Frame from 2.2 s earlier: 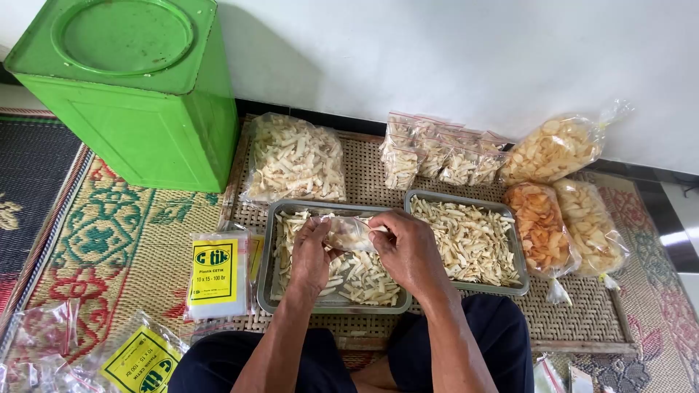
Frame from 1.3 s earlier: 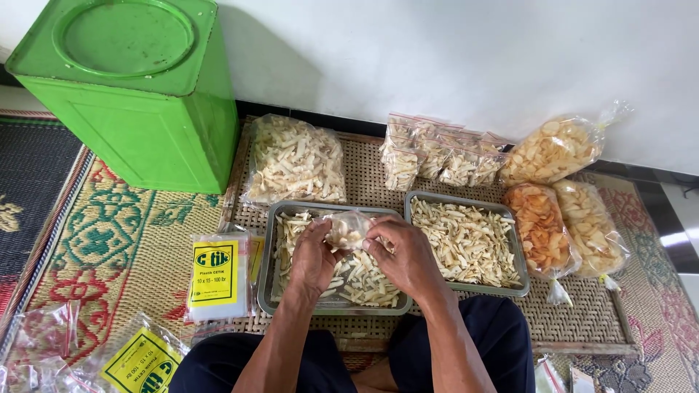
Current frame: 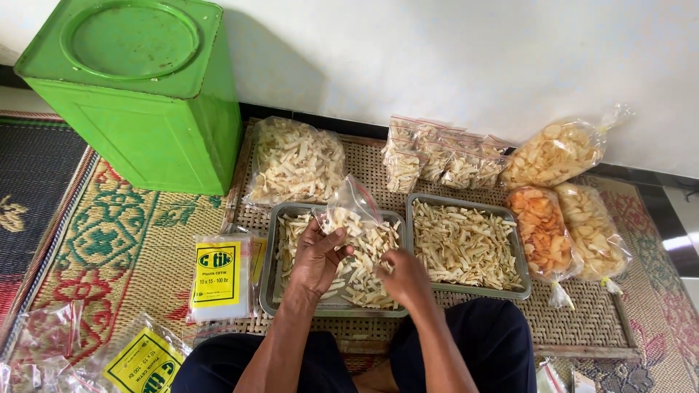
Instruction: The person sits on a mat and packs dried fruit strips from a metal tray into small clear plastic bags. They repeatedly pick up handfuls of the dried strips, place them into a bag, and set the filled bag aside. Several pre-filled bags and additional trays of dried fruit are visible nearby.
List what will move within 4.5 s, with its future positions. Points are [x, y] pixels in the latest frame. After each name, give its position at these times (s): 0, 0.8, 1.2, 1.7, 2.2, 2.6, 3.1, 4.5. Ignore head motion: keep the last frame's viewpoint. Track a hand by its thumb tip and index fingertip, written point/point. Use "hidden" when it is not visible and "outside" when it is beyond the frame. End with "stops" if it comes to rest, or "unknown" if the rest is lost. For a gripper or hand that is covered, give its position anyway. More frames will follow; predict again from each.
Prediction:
small clear zip bag of dried strips: [348, 212] [336, 222] [333, 221] [332, 236] [336, 235] [337, 229] [341, 225] [349, 220]
handful of dried fruit strips: hidden hidden hidden [387, 255] [375, 234] [367, 226] [358, 229] hidden
left hand: [344, 232]/[335, 218] [313, 216]/[325, 218] [312, 215]/[323, 211] [309, 218]/[318, 224] [312, 219]/[318, 223] [317, 218]/[317, 227] [322, 220]/[322, 222] [319, 221]/[330, 223]
right hand: [375, 267]/[381, 257] [363, 303]/[360, 280] [369, 290]/[368, 288] [381, 258]/[388, 258] [366, 243]/[359, 235] [366, 237]/[361, 230] [370, 225]/[364, 221] [365, 248]/[359, 228]

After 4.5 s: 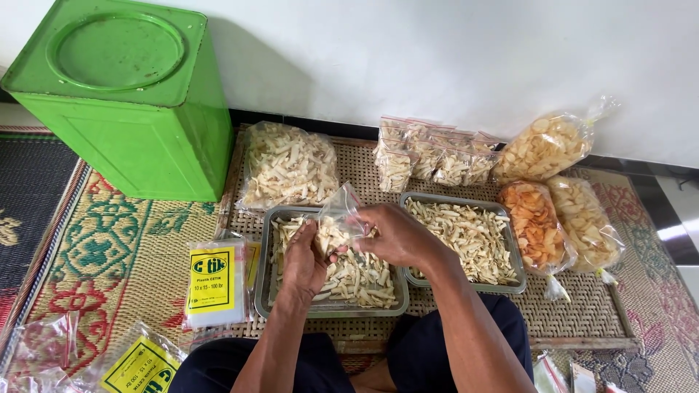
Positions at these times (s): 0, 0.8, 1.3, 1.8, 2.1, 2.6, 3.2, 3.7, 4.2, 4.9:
small clear zip bag of dried strips: [339, 221] [333, 229] [335, 219] [335, 212] [329, 215] [320, 228] [312, 266] [318, 250] [329, 245] [327, 237]
handful of dried fruit strips: hidden hidden hidden hidden hidden [370, 276] [346, 265] hidden hidden hidden
left hand: [310, 223]/[321, 225] [310, 215]/[334, 217] [320, 227]/[319, 223] [324, 228]/[313, 222] [320, 229]/[310, 218] [286, 216]/[313, 216] [296, 217]/[309, 235] [302, 218]/[308, 223] [316, 221]/[318, 229] [306, 223]/[314, 230]
right hand: [354, 247]/[348, 228] [346, 251]/[344, 234] [352, 228]/[348, 228] [354, 221]/[350, 220] [360, 220]/[358, 194] [361, 279]/[357, 271] [333, 274]/[336, 257] [332, 256]/[318, 244] [347, 240]/[324, 238] [356, 228]/[357, 210]

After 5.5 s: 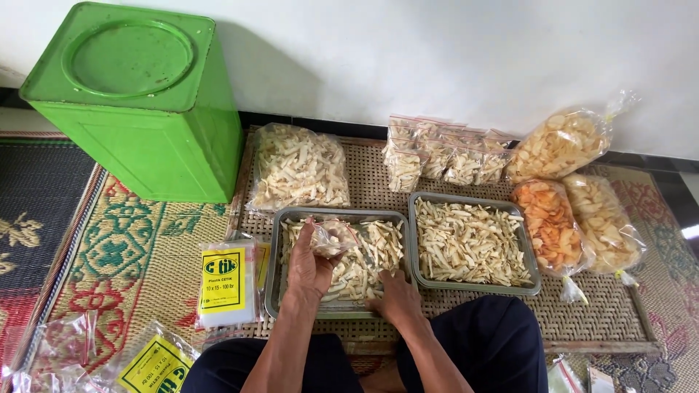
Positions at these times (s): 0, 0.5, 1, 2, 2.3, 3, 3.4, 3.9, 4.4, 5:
small clear zip bag of dried strips: [332, 237] [330, 236] [331, 236] [332, 239] [335, 237] [331, 234] [331, 233] [335, 228] [332, 218] [333, 211]
handful of dried fruit strips: hidden [381, 285] [380, 238] [351, 234] hidden hidden hidden hidden hidden hidden
right hand: [365, 304]/[382, 274] [375, 291]/[381, 293] [378, 249]/[382, 245] [346, 246]/[345, 235] [351, 243]/[357, 250] [346, 232]/[341, 232] [346, 227]/[340, 224] [350, 228]/[352, 238] [347, 213]/[348, 227] [366, 262]/[366, 251]

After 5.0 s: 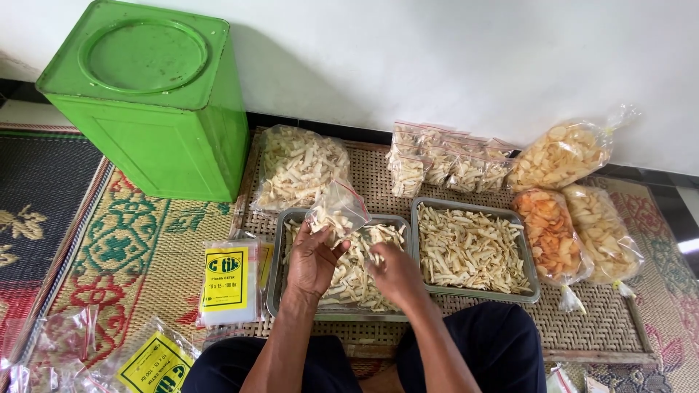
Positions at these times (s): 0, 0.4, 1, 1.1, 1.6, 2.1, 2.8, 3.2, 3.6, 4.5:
handful of dried fruit strips: hidden hidden [373, 275] [376, 271] [391, 259] [394, 196] [369, 197] [362, 192] [362, 186] [366, 210]
left hand: [327, 232]/[320, 218] [328, 232]/[310, 218] [328, 231]/[309, 217] [326, 231]/[305, 221] [326, 230]/[318, 218] [325, 229]/[315, 217] [333, 229]/[319, 217] [335, 233]/[324, 218] stops
right hand: [369, 264]/[369, 254] [350, 305]/[359, 266] [368, 281]/[374, 274] [371, 280]/[375, 275] [382, 270]/[391, 261] [387, 213]/[388, 206] [371, 205]/[366, 193] [369, 197]/[367, 197] [370, 193]/[365, 190] [372, 212]/[382, 229]

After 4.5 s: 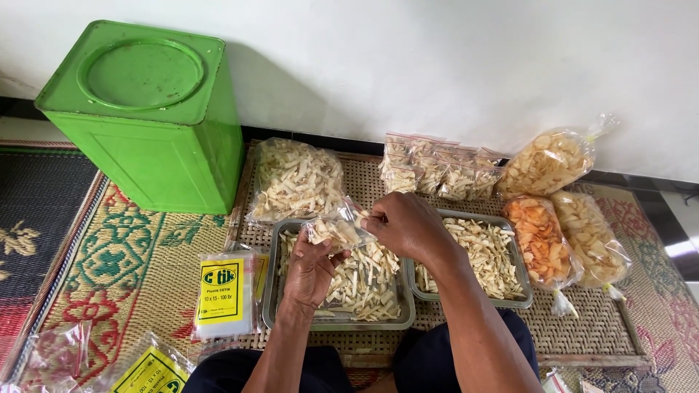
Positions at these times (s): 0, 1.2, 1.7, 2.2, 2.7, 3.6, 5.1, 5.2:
small clear zip bag of dried strips: [337, 225] [333, 220] [327, 217] [331, 215] [330, 222] [329, 225] [331, 237] [330, 238]
left hand: [330, 245]/[320, 229] [322, 237]/[319, 229] [336, 239]/[328, 221] [323, 237]/[323, 227] [317, 238]/[315, 232] [322, 241]/[312, 247] [303, 229]/[315, 228] [302, 228]/[313, 230]
right hand: [365, 220]/[375, 236] [342, 213]/[356, 229] [340, 218]/[350, 234] [344, 216]/[350, 229] [372, 220]/[368, 201] [363, 309]/[374, 302] [371, 222]/[365, 221] [367, 227]/[356, 227]

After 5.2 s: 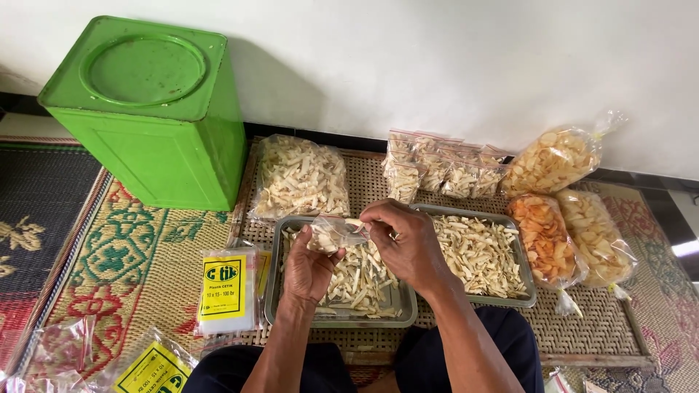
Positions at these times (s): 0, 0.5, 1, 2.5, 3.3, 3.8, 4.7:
left hand: [306, 225]/[317, 227] [318, 231]/[320, 233] [317, 227]/[320, 232] [318, 229]/[332, 224] [329, 237]/[325, 224] [328, 234]/[324, 220] [310, 224]/[319, 229]
right hand: [371, 224]/[361, 224] [359, 223]/[345, 220] [363, 223]/[340, 205] [357, 225]/[358, 236] [357, 217]/[357, 221] [358, 234]/[350, 221] [388, 245]/[388, 230]

